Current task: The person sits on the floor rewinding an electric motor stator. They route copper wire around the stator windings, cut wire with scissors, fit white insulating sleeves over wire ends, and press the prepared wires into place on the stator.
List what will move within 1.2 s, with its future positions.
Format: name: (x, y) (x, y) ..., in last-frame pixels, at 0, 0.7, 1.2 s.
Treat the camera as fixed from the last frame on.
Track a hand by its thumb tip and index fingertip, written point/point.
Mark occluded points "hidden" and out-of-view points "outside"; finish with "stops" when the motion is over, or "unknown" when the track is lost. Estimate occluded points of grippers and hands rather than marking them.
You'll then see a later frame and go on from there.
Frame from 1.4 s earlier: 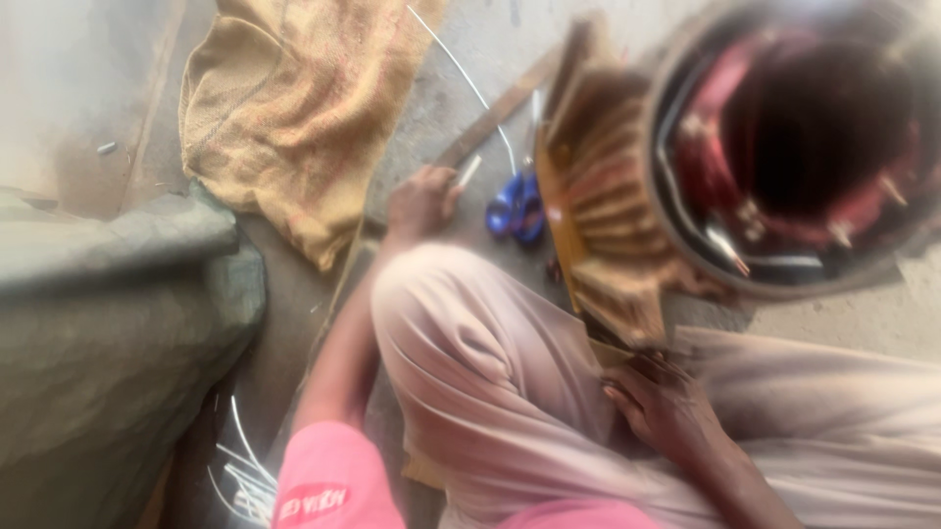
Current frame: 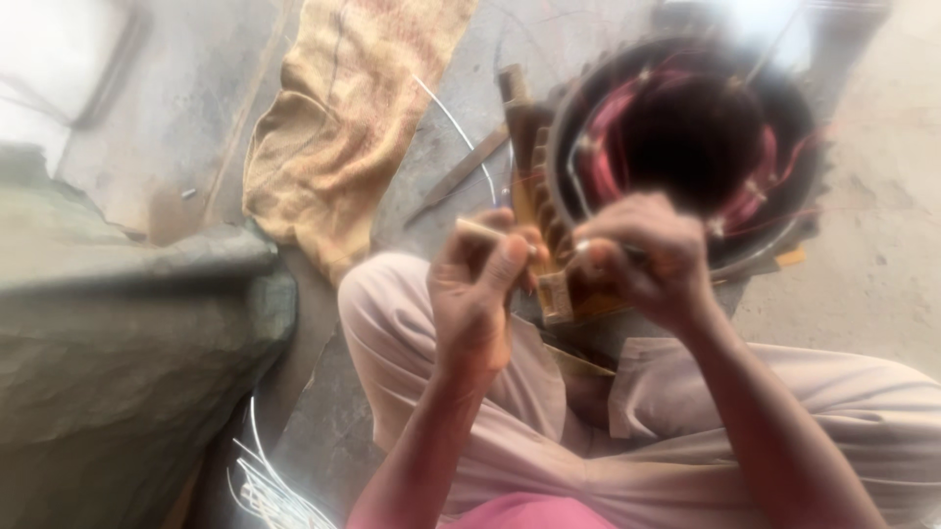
white-sleeved copper lead wire: (587, 247) (561, 235) (561, 229)
left hand: (515, 247)/(510, 228) (527, 234)/(517, 205) (526, 220)/(523, 211)

